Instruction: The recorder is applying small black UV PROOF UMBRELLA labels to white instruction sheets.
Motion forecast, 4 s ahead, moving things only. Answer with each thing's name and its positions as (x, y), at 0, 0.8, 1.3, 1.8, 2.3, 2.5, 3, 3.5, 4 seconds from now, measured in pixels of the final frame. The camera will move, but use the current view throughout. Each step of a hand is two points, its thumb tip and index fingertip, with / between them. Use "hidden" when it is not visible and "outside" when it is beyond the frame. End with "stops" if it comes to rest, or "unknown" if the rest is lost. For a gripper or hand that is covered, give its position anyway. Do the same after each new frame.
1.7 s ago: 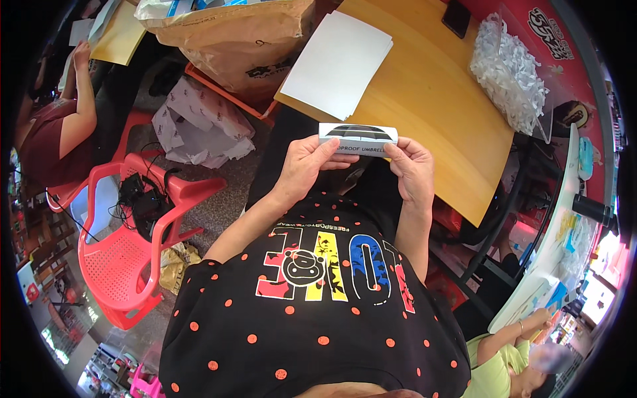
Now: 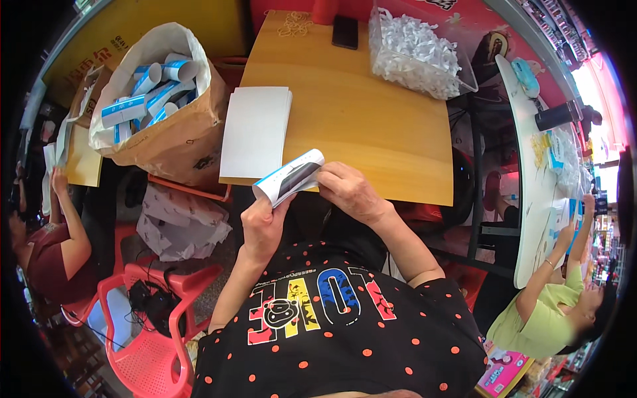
printed umbrella paper sleeve: (290, 177) (291, 177) (292, 179) (295, 180) (296, 185) (298, 188) (298, 187) (295, 183) (296, 181)
left hand: (291, 196)/(287, 184) (291, 194)/(288, 181) (292, 198)/(288, 183) (294, 199)/(291, 186) (293, 205)/(290, 193) (292, 210)/(291, 196) (289, 209)/(289, 197) (293, 201)/(290, 188) (291, 201)/(292, 187)
right hand: (324, 189)/(322, 181) (327, 182)/(327, 177) (328, 184)/(327, 178) (329, 184)/(331, 178) (334, 180)/(331, 179) (333, 187)/(329, 186) (338, 190)/(338, 192) (328, 181)/(333, 175) (330, 176)/(330, 174)

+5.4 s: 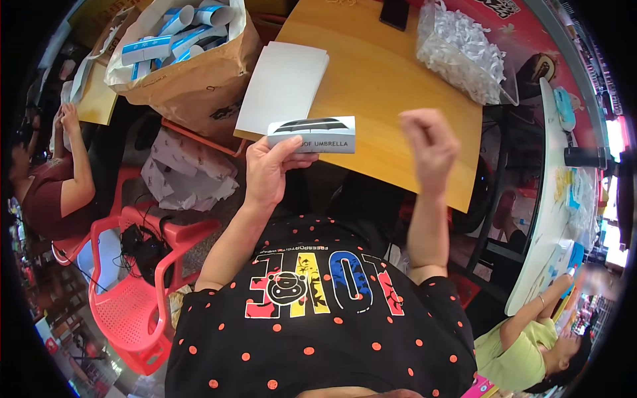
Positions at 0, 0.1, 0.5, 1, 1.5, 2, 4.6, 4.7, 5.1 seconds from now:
printed umbrella paper sleeve: (313, 134) (313, 133) (312, 135) (310, 141) (319, 142) (321, 144) hidden hidden hidden
printed umbrella paper sleeve: (283, 88) (283, 88) (283, 88) (283, 88) (283, 88) (283, 88) (281, 88) (283, 84) (283, 125)
left hand: (296, 139)/(303, 134) (296, 137)/(304, 133) (296, 141)/(305, 136) (296, 145)/(304, 139) (319, 150)/(314, 144) (283, 151)/(289, 155) unknown
right hand: (405, 121)/(406, 118) (366, 141)/(370, 136) (355, 141)/(358, 142) (343, 146)/(340, 138) (335, 148)/(335, 139) (348, 148)/(340, 148) (294, 137)/(291, 122) (296, 130)/(293, 122) (333, 159)/(327, 148)

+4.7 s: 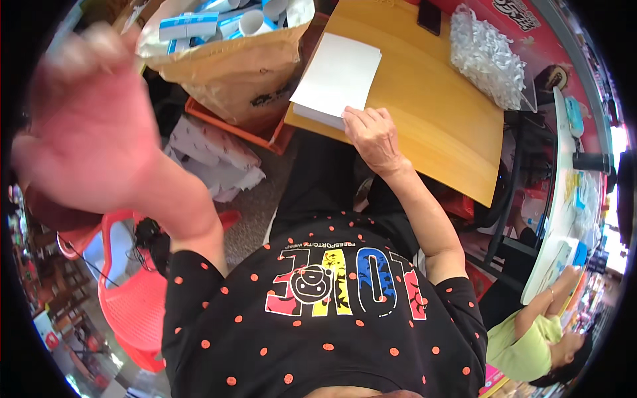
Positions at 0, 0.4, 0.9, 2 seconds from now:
printed umbrella paper sleeve: (336, 77) (345, 115) (374, 172) (395, 159)
right hand: (351, 122)/(350, 114) (397, 152)/(396, 141) (419, 177)/(415, 175) (425, 170)/(426, 168)

